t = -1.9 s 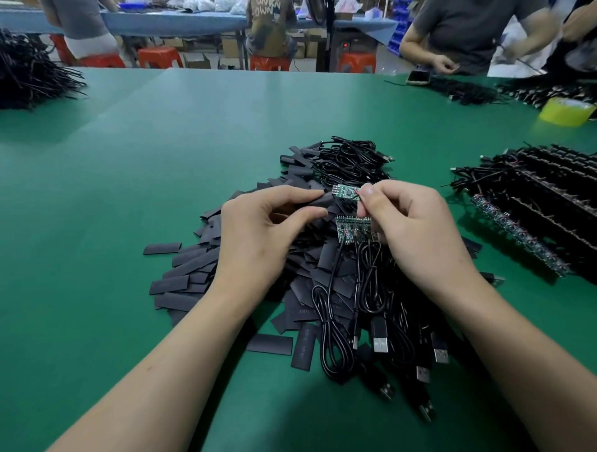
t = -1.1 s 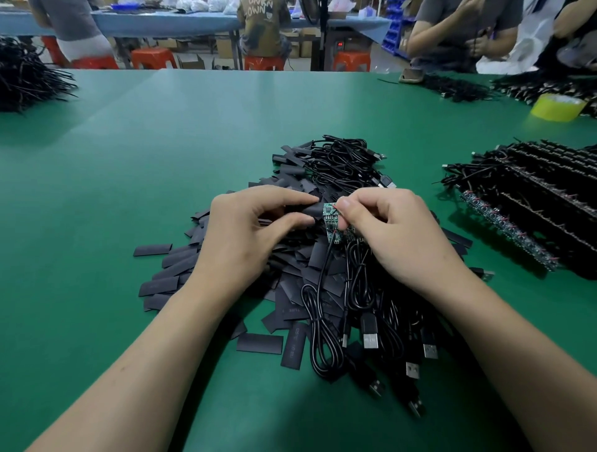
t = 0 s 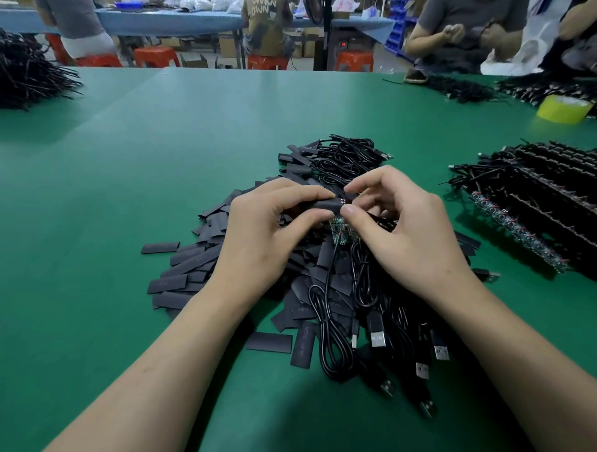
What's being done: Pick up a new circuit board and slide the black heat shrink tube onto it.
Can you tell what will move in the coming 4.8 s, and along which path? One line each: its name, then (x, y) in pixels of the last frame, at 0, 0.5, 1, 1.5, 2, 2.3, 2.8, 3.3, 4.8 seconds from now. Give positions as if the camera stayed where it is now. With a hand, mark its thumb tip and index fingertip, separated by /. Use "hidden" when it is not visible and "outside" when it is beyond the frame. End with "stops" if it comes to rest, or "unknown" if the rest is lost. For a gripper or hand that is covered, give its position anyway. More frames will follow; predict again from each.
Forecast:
small circuit board with black USB cable: (342, 204) (344, 200) (354, 194) (353, 193) (344, 196) (337, 199) (335, 206) (332, 206) (356, 144)
black heat shrink tube: (325, 205) (322, 193) (333, 189) (333, 187) (329, 189) (321, 191) (320, 197) (320, 198) (327, 147)
left hand: (328, 211)/(331, 195) (323, 200)/(309, 181) (316, 196)/(314, 178) (314, 198)/(312, 176) (333, 195)/(319, 175) (332, 200)/(320, 182) (331, 206)/(318, 186) (330, 206)/(319, 189) (345, 223)/(335, 223)
right hand: (344, 208)/(347, 199) (347, 202)/(348, 199) (352, 199)/(360, 196) (352, 199)/(357, 196) (345, 203)/(349, 199) (342, 207)/(342, 202) (339, 211)/(335, 208) (337, 214)/(331, 202) (337, 109)/(341, 100)

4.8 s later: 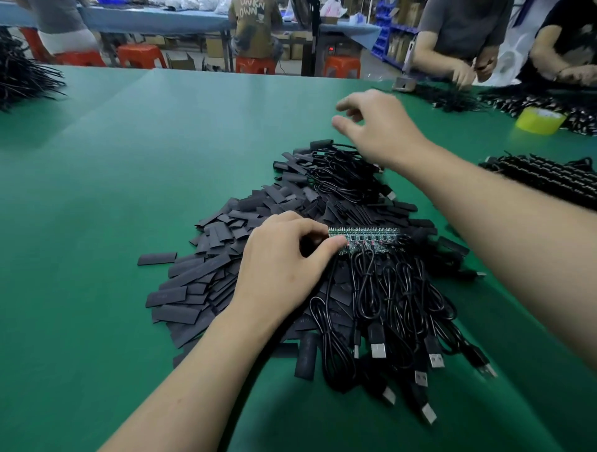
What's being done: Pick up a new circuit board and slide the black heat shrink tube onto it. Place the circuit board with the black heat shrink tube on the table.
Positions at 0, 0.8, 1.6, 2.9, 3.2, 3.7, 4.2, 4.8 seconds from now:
circuit board strip with black cables: (387, 291) (392, 302) (416, 316) stops
small circuit board with black USB cable: (334, 237) (349, 244) (380, 207) (357, 201) (349, 218) (353, 230) stops
black heat shrink tube: hidden hidden hidden (321, 216) (321, 216) (327, 229) (327, 233) (334, 231)
left hand: (345, 234)/(334, 234) (346, 234)/(350, 231) (347, 228)/(337, 247) (321, 226)/(317, 207) (320, 224)/(316, 212) (323, 237)/(320, 218) (330, 241)/(330, 218) (333, 237)/(334, 220)
right hand: (333, 121)/(337, 112) (355, 235)/(353, 238) (385, 182)/(372, 210) (371, 198)/(362, 232) (364, 210)/(365, 247) (362, 217)/(370, 255) (358, 224)/(367, 261) (357, 226)/(355, 239)

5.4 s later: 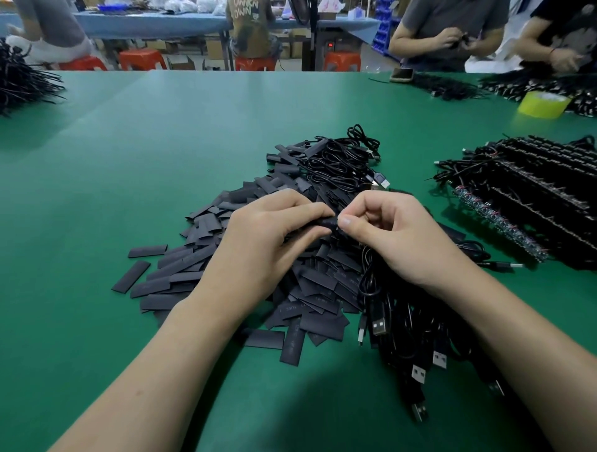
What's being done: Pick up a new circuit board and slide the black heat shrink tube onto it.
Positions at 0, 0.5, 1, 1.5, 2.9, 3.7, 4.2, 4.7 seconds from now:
small circuit board with black USB cable: (336, 223) (337, 216) (336, 215) (338, 206) (331, 208) (322, 219) (333, 207) (334, 210)
black heat shrink tube: (324, 223) (325, 216) (324, 215) (317, 199) (319, 201) (315, 211) (320, 203) (319, 203)
left hand: (323, 226)/(325, 209) (321, 222)/(324, 205) (319, 217)/(320, 202) (323, 206)/(306, 183) (328, 215)/(317, 189) (313, 207)/(317, 213) (308, 200)/(309, 194) (308, 203)/(307, 198)
right hand: (336, 220)/(338, 230) (338, 215)/(338, 227) (339, 214)/(338, 224) (340, 204)/(339, 218) (336, 210)/(331, 214) (323, 228)/(320, 232) (338, 207)/(331, 210) (335, 210)/(328, 208)

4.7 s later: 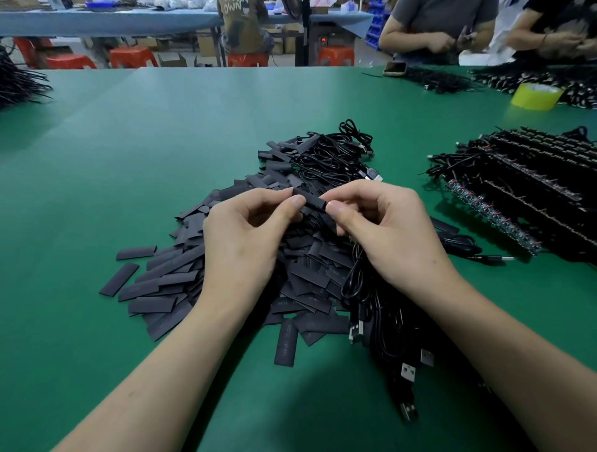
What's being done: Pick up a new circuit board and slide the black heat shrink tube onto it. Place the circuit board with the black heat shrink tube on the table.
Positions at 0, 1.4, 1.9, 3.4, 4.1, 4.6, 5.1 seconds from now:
circuit board strip with black cables: (391, 302) (391, 302) (393, 278) (407, 281) (394, 261) (400, 246) (407, 259)
small circuit board with black USB cable: (326, 206) (322, 141) stops
black heat shrink tube: (310, 199) (295, 134) stops
small circuit board with black USB cable: hidden (353, 231) (359, 221) (331, 218) (354, 214) (356, 204) (311, 197)
left hand: (299, 200)/(298, 195) (312, 207)/(317, 207) (352, 238)/(348, 247) (327, 210)/(333, 218) (359, 246)/(361, 223) (360, 251)/(356, 202) (332, 203)/(326, 178)
right hand: (327, 207)/(319, 205) (348, 212)/(359, 215) (367, 218)/(376, 214) (385, 214)/(377, 215) (379, 185)/(380, 180) (407, 152)/(409, 152) (400, 186)/(405, 178)

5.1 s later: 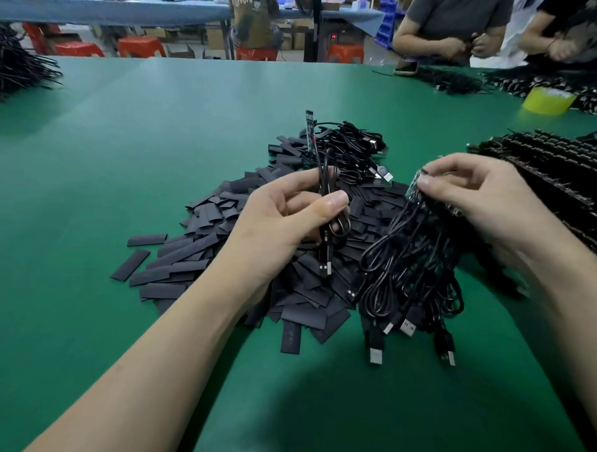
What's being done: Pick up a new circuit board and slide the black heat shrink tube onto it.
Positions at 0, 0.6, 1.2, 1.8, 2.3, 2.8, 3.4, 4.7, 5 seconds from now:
circuit board strip with black cables: (418, 256) (404, 283) stops
small circuit board with black USB cable: (325, 191) (351, 179) (350, 183) (345, 204) (346, 205) (342, 206) (340, 224) (348, 202) (348, 203)
black heat shrink tube: hidden hidden (325, 258) (319, 202) (319, 202) (317, 204) (318, 225) (320, 201) (321, 202)
left hand: (347, 197)/(341, 173) (361, 238)/(340, 222) (320, 252)/(323, 255) (315, 210)/(328, 192) (320, 209)/(331, 190) (321, 209)/(329, 191) (323, 234)/(334, 207) (326, 206)/(325, 192) (328, 208)/(326, 194)
right hand: (413, 184)/(418, 176) (357, 185)/(343, 201) (369, 185)/(362, 192) (357, 201)/(363, 230) (359, 199)/(358, 229) (355, 202)/(355, 232) (350, 217)/(360, 243) (352, 217)/(365, 206) (343, 231)/(346, 222)

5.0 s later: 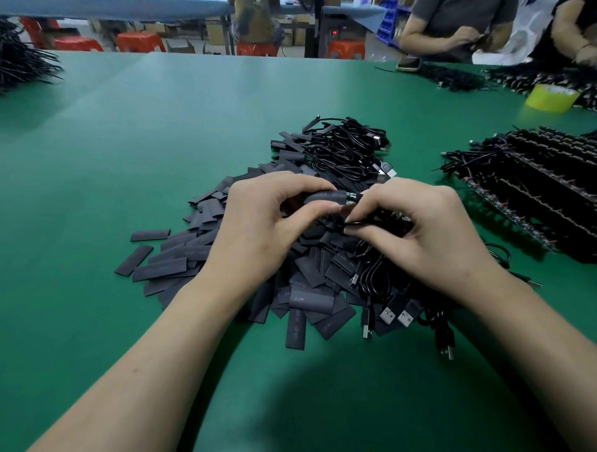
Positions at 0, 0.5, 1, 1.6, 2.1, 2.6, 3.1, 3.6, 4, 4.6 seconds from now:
small circuit board with black USB cable: (353, 199) (356, 203) (355, 214) (358, 216) (360, 203) (357, 204) (361, 195) (356, 194) stops
black heat shrink tube: (326, 198) (333, 201) (338, 213) (339, 215) (336, 201) (336, 200) (340, 186) (335, 183) stops
left hand: (334, 203)/(331, 189) (337, 206)/(335, 192) (341, 216)/(336, 202) (348, 220)/(348, 206) (342, 205)/(338, 189) (344, 205)/(336, 173) (330, 193)/(320, 176) (318, 183)/(314, 175) (322, 186)/(318, 178) (345, 197)/(323, 169)
right hand: (348, 227)/(351, 217) (359, 202)/(365, 211) (356, 214)/(362, 222) (359, 212)/(363, 223) (364, 202)/(359, 228) (359, 200)/(357, 224) (364, 195)/(359, 218) (360, 196)/(350, 201) (356, 196)/(350, 202) (357, 199)/(345, 190)

